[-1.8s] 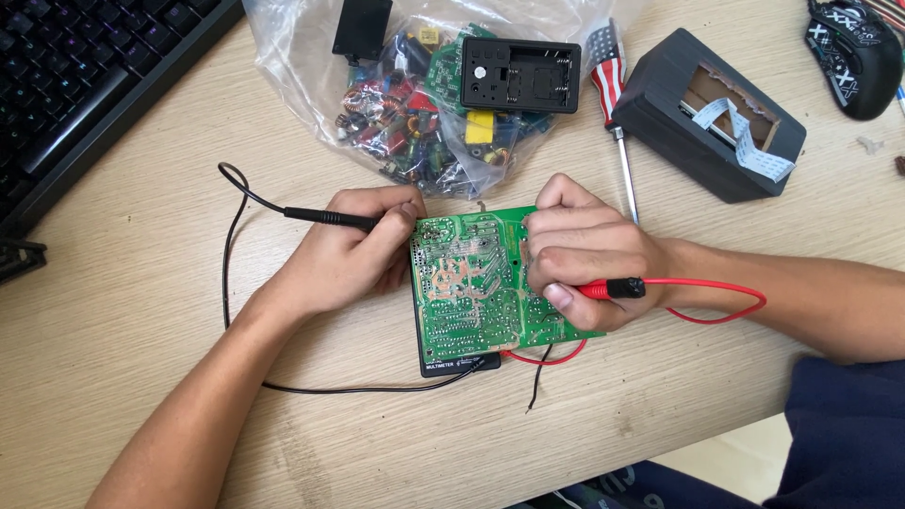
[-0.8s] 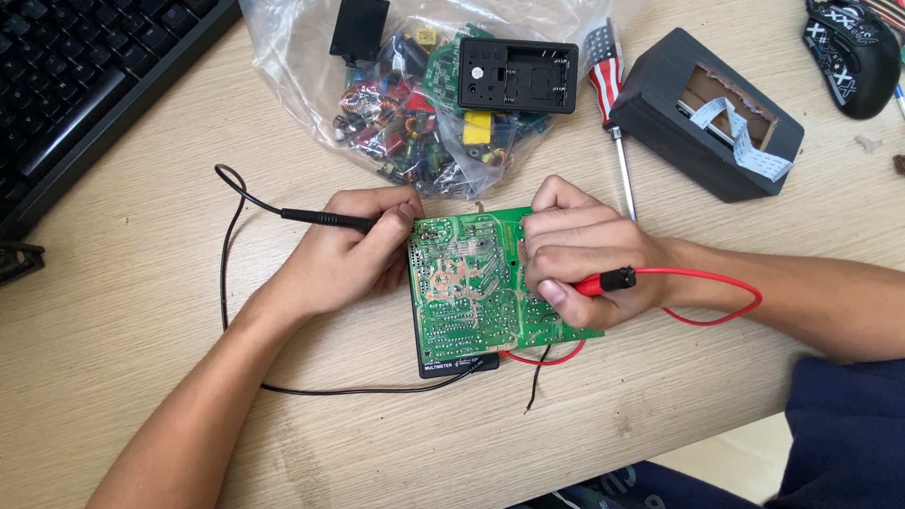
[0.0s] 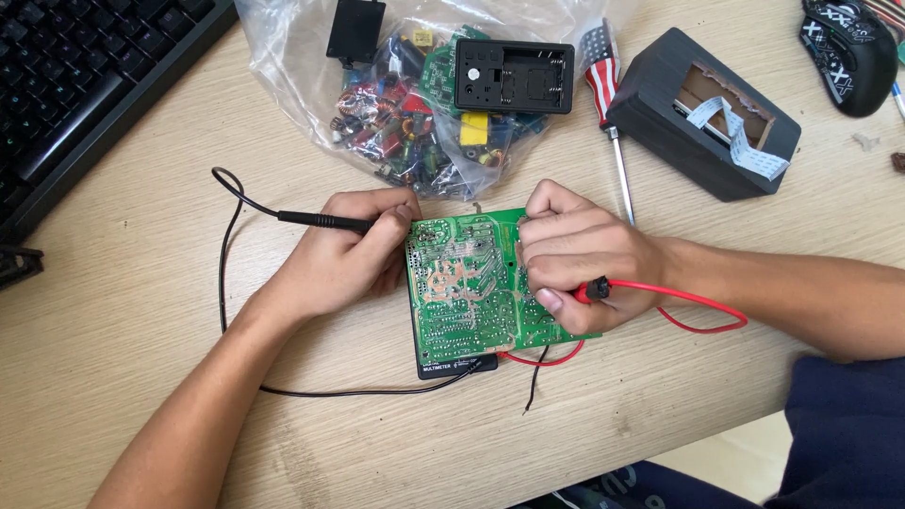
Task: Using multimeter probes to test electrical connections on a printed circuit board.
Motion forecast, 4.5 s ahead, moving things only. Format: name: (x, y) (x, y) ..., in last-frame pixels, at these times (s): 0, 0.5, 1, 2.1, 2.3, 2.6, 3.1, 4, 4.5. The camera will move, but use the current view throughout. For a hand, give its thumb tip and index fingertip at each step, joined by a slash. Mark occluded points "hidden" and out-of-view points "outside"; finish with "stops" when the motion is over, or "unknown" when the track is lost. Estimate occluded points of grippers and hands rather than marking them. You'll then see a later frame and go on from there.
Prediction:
right hand: (535, 290)/(557, 295) (532, 290)/(546, 298) (524, 303)/(529, 299) (520, 294)/(549, 297) (521, 295)/(545, 297) (521, 293)/(543, 297) (520, 296)/(558, 296) (518, 309)/(539, 305) (517, 315)/(539, 306)

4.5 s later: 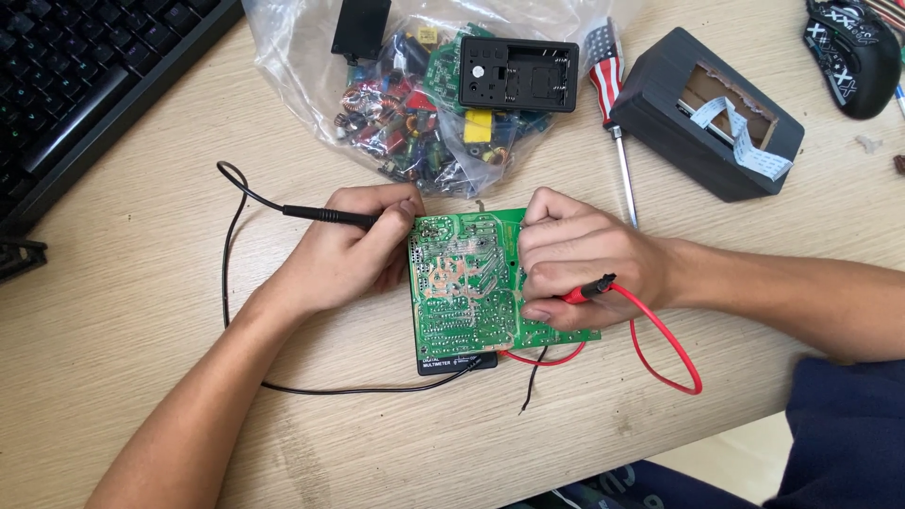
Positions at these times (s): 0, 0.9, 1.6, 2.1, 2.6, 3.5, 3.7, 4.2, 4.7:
red multimeter probe: (578, 294) (553, 292) (557, 287) (548, 285) (541, 282) (551, 298) stops
right hand: (519, 312)/(541, 303) (494, 316)/(492, 291) (498, 292)/(494, 281) (495, 294)/(484, 278) (497, 294)/(477, 271) (498, 309)/(485, 293) stops

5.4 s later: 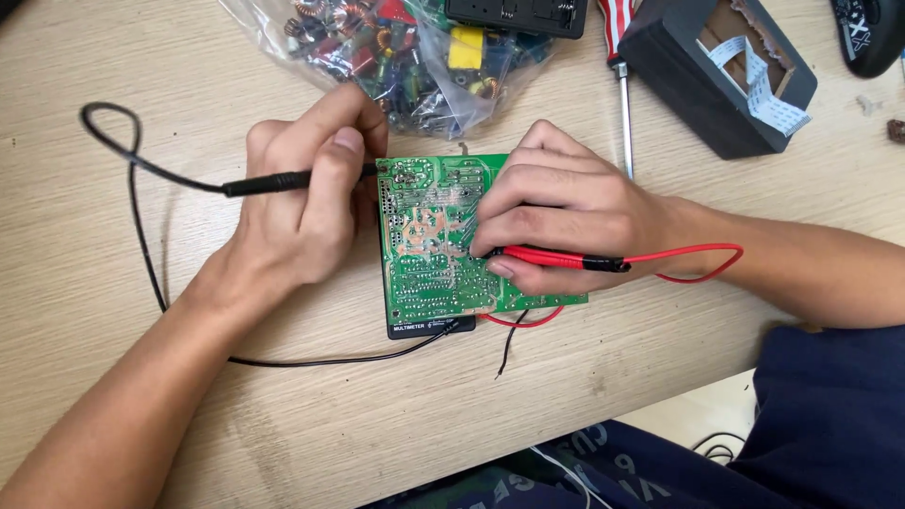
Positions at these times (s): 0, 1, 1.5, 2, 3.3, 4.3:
black multimeter probe: (293, 180) (278, 165) (343, 215) (371, 221) (379, 222) (392, 238)
red multimeter probe: (552, 259) (552, 259) (550, 257) (550, 258) (572, 256) (573, 256)
left hand: (346, 130)/(372, 165) (349, 145)/(384, 156) (382, 175)/(402, 177) (392, 182)/(398, 177) (396, 180)/(402, 179) (414, 182)/(408, 181)
right hand: (485, 264)/(474, 247) (482, 266)/(472, 249) (482, 261)/(472, 245) (486, 266)/(475, 249) (504, 249)/(497, 247) (504, 249)/(500, 245)

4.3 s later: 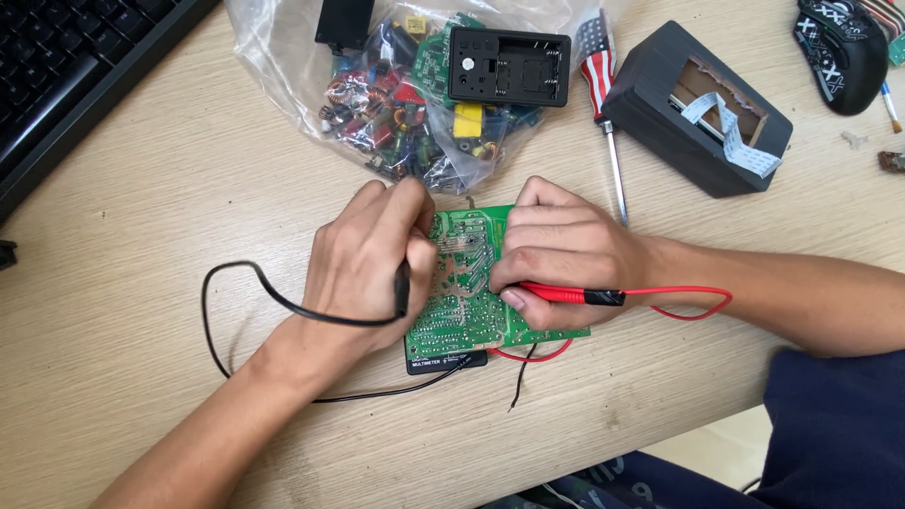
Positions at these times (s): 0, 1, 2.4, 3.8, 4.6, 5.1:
black multimeter probe: (403, 283) (361, 246) (332, 225) (348, 253) stops
red multimeter probe: (560, 294) (561, 293) (567, 292) (584, 294) stops
left hand: (421, 234)/(417, 233) (395, 213)/(409, 238) (389, 208)/(394, 237) (394, 215)/(394, 240) (395, 214)/(395, 236) (393, 212)/(411, 226)
right hand: (498, 290)/(496, 286) (498, 288)/(496, 288) (504, 283)/(499, 285) (522, 278)/(525, 291) stops

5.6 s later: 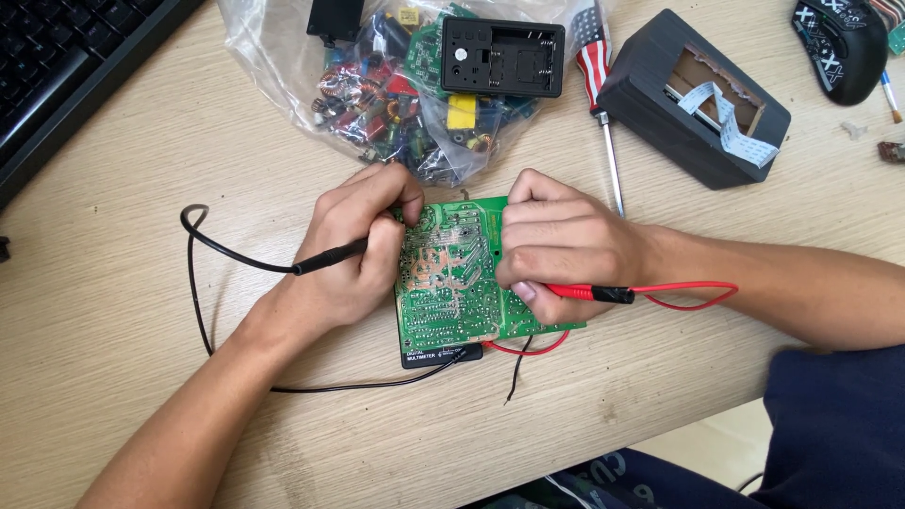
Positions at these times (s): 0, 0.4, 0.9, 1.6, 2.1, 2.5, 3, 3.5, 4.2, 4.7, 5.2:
black multimeter probe: (342, 252) (340, 252) (341, 253) (340, 250) (341, 250) (343, 248) (351, 244) (348, 236) (333, 231) stops
red multimeter probe: (573, 291) (576, 290) (582, 289) (568, 291) (573, 295) (577, 292) (572, 286) (562, 291) (578, 312) (565, 304) (566, 303)
left hand: (385, 216)/(405, 227) (387, 216)/(405, 229) (387, 216)/(400, 231) (387, 213)/(400, 229) (386, 215)/(400, 231) (389, 217)/(401, 230) (395, 208)/(407, 231) (391, 204)/(407, 228) (390, 195)/(406, 218) (394, 184)/(411, 217) (395, 185)/(413, 219)
right hand: (509, 273)/(510, 285) (514, 274)/(516, 285) (522, 272)/(525, 285) (500, 284)/(503, 286) (491, 292)/(511, 288) (495, 287)/(522, 284) (499, 278)/(517, 287) (491, 297)/(505, 302) (509, 329)/(497, 315) (518, 317)/(500, 301) (516, 314)/(500, 301)

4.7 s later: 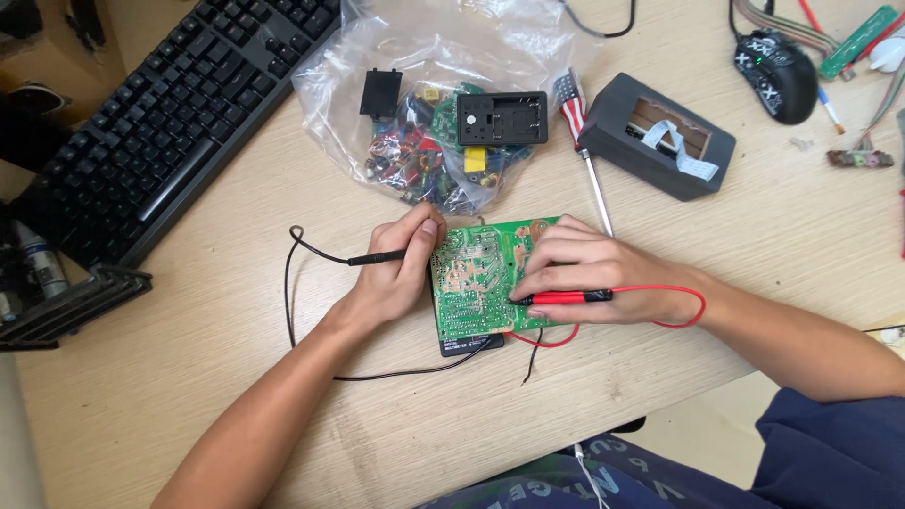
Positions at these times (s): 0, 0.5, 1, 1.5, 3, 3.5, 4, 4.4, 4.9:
black multimeter probe: (386, 256) (388, 255) (385, 260) (383, 258) (384, 260) (384, 260) (384, 260) (383, 257) (376, 241)
red multimeter probe: (561, 297) (562, 296) (563, 298) (564, 282) (578, 270) (583, 263) (585, 264) (593, 251) (604, 245)
right hand: (528, 309)/(514, 299) (526, 307)/(514, 299) (527, 308)/(512, 300) (528, 286)/(514, 278) (540, 270)/(527, 263) (546, 261)/(532, 255) (551, 258)/(538, 252) (556, 246)/(548, 239) (562, 243)/(558, 237)

